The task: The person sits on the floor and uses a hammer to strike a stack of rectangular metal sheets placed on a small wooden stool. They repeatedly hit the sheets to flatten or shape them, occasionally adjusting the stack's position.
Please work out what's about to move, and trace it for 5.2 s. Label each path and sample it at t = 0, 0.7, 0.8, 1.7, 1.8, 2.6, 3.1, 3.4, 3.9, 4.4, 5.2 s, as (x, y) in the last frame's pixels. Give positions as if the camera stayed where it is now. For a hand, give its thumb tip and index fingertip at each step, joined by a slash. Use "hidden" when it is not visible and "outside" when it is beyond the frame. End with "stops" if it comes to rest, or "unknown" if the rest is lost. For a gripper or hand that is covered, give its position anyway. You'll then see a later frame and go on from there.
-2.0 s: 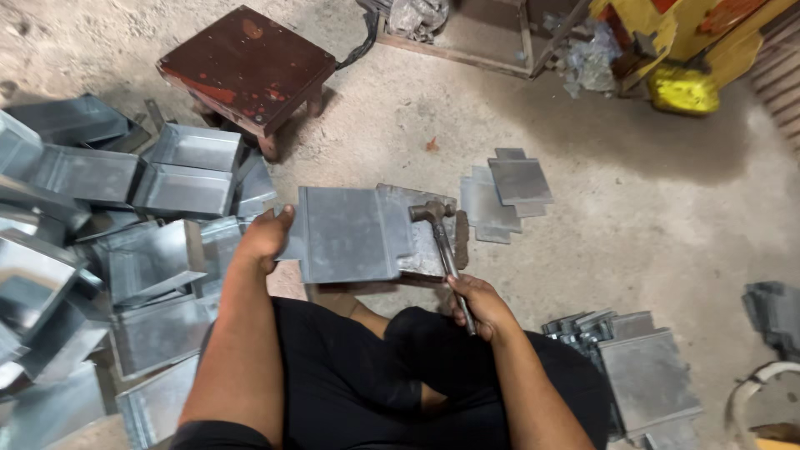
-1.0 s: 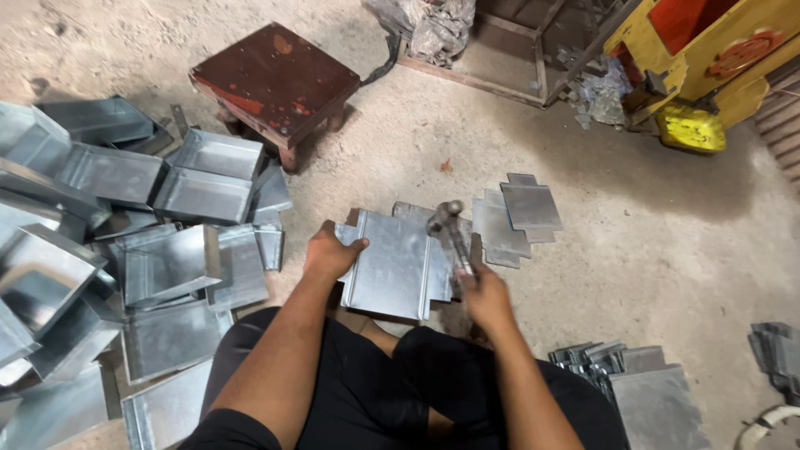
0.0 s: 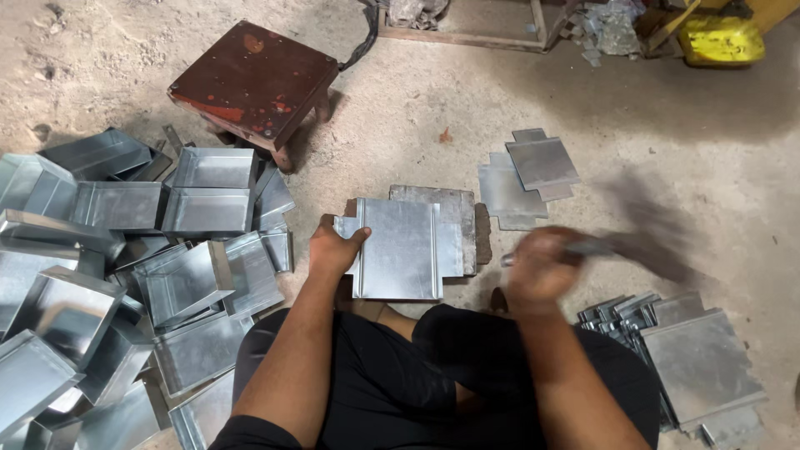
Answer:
ball-peen hammer: (606, 246) (466, 222) (457, 211) (731, 238) (660, 277) (452, 218) (535, 241) (515, 181) (462, 208) (458, 231) (478, 187)
notched galvanized metal sheet: (399, 249) (392, 245) (391, 242) (391, 242) (391, 243) (391, 238) (390, 239) (390, 242) (390, 234) (388, 233) (389, 226)
left hand: (369, 230)/(332, 218) (362, 230)/(325, 217) (360, 226)/(324, 214) (362, 226)/(323, 217) (362, 226)/(325, 219) (357, 220)/(326, 216) (358, 222)/(330, 221) (357, 220)/(329, 217) (354, 218)/(324, 216) (348, 218)/(317, 213) (346, 212)/(313, 206)
right hand: (529, 233)/(528, 225) (462, 238)/(472, 224) (464, 245)/(470, 236) (596, 231)/(592, 230) (552, 233)/(558, 227) (461, 245)/(469, 236) (490, 233)/(510, 208) (507, 222)/(516, 211) (466, 252)/(477, 232) (461, 247)/(473, 237) (477, 233)/(482, 231)

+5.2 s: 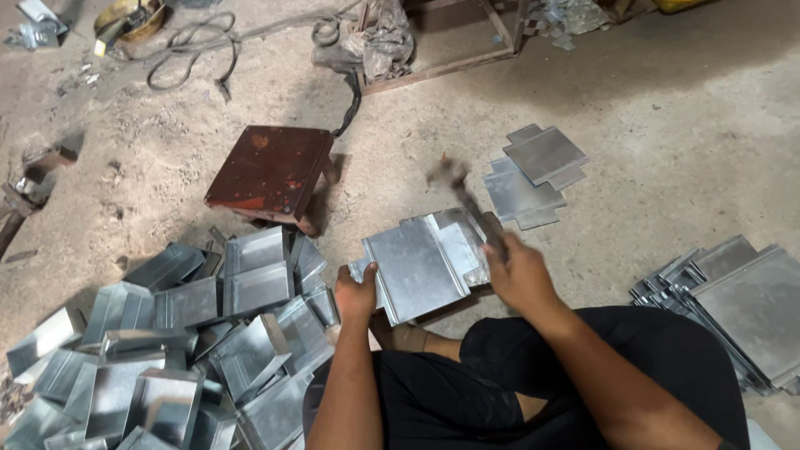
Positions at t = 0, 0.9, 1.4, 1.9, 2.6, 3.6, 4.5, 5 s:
ball-peen hammer: (475, 210) (636, 261) (601, 168) (483, 208) (520, 193) (463, 260) (555, 179) (465, 224)
notched galvanized metal sheet: (418, 267) (410, 272) (408, 267) (403, 269) (401, 269) (398, 261) stops
left hand: (375, 267)/(347, 270) (366, 269)/(344, 272) (363, 267)/(342, 270) (360, 266)/(341, 270) (355, 267)/(338, 272) (350, 263)/(333, 269) stops
right hand: (488, 252)/(495, 248) (551, 254)/(552, 256) (539, 222)/(539, 220) (495, 253)/(500, 240) (519, 242)/(525, 235) (478, 285)/(487, 278) (518, 209)/(512, 214) (471, 251)/(479, 250)

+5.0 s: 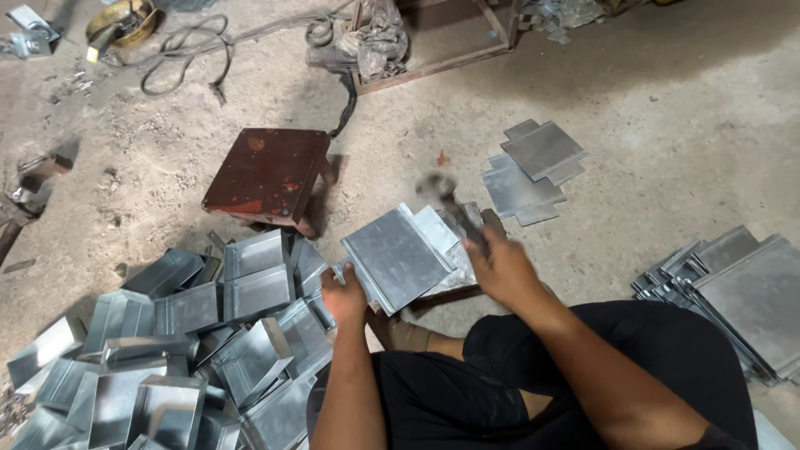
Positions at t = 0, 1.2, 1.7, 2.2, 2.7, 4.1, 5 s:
ball-peen hammer: (462, 220) (460, 233) (458, 269) (577, 275) (617, 204) (520, 272) (481, 233)
right hand: (469, 247)/(478, 246) (465, 258)/(475, 265) (462, 287)/(475, 290) (513, 271)/(508, 264) (556, 237)/(545, 245) (500, 280)/(500, 276) (492, 273)/(500, 275)

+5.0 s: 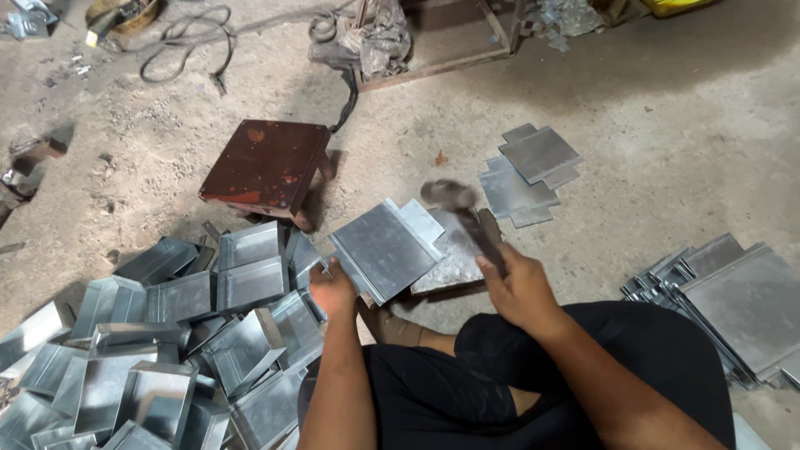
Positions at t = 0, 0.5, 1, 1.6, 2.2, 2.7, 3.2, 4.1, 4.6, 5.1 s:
ball-peen hammer: (476, 231) (468, 260) (483, 267) (508, 238) (480, 239) (471, 253) (490, 254) (512, 247) (519, 242) (528, 215)
notched galvanized metal sheet: (385, 251) (384, 252) (386, 250) (398, 271) (397, 265) (393, 263) (382, 256) (400, 234) (399, 233) (415, 268)
left hand: (334, 261)/(326, 267) (335, 262)/(324, 269) (346, 263)/(324, 263) (350, 268)/(333, 262) (347, 263)/(332, 254) (343, 263)/(326, 258) (333, 264)/(325, 256) (382, 289)/(389, 278) (379, 267)/(374, 283) (369, 272)/(366, 280)
right hand: (486, 271)/(493, 273) (481, 295)/(492, 297) (487, 289)/(491, 297) (510, 267)/(516, 275) (485, 265)/(494, 266) (480, 278)/(489, 267) (493, 272)/(499, 283) (504, 260)/(510, 275) (510, 258)/(516, 274) (526, 249)/(528, 259)

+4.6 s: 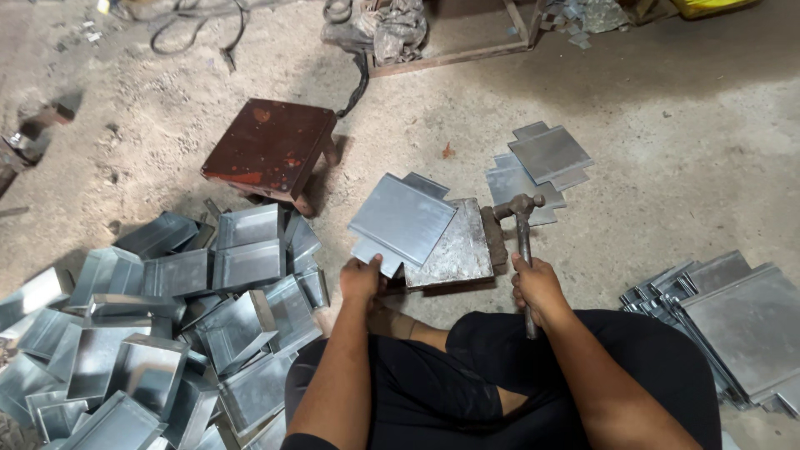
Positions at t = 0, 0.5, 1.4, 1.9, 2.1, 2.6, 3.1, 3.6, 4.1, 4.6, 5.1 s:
ball-peen hammer: (524, 239) (536, 212) (627, 145) (510, 172) (691, 210) (613, 171) (496, 184) (474, 230) (613, 243) (643, 204) (536, 183)
notched galvanized metal sheet: (401, 221) (415, 258) (419, 257) (420, 260) (421, 261) (419, 257) (417, 255) (417, 253) (418, 259) stops
left hand: (379, 254)/(373, 270) (368, 258)/(365, 266) (386, 259)/(361, 266) (389, 260)/(363, 267) (388, 258)/(360, 262) stops
right hand: (513, 255)/(518, 272) (532, 247)/(533, 258) (553, 200)/(554, 203) (510, 216)/(515, 209) (583, 231)/(584, 228) (541, 214)/(545, 215) (502, 230)/(507, 223) (488, 257)/(497, 241) (572, 235)/(566, 228) (552, 237)/(562, 223) (522, 226)/(531, 216)

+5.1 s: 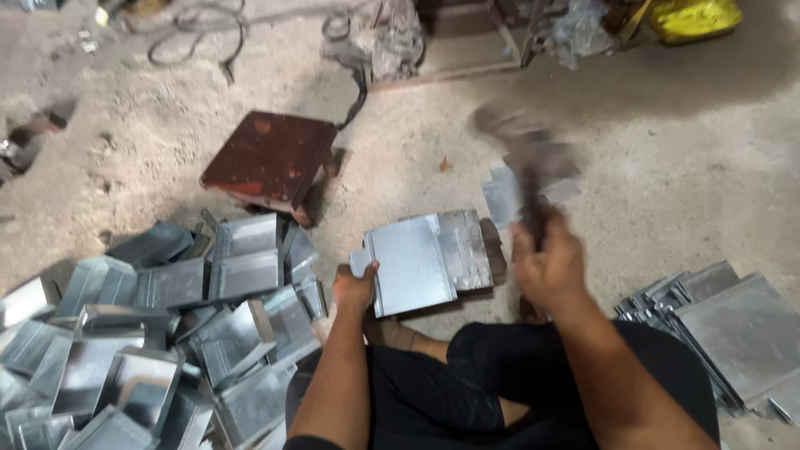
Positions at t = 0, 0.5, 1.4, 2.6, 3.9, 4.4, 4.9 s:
ball-peen hammer: (530, 188) (491, 205) (636, 242) (653, 200) (583, 240) (590, 220) (507, 205)
notched galvanized metal sheet: (411, 265) (409, 258) (407, 260) (407, 258) (402, 256) stops
left hand: (376, 261)/(350, 266) (374, 257)/(346, 262) (379, 259)/(348, 264) (381, 259)/(348, 266) (373, 257)/(338, 262) stops
right hand: (517, 230)/(526, 219) (500, 253)/(506, 234) (534, 240)/(547, 228) (554, 222)/(562, 220) (521, 243)/(528, 239) (528, 242)/(532, 244) (500, 249)/(509, 224)

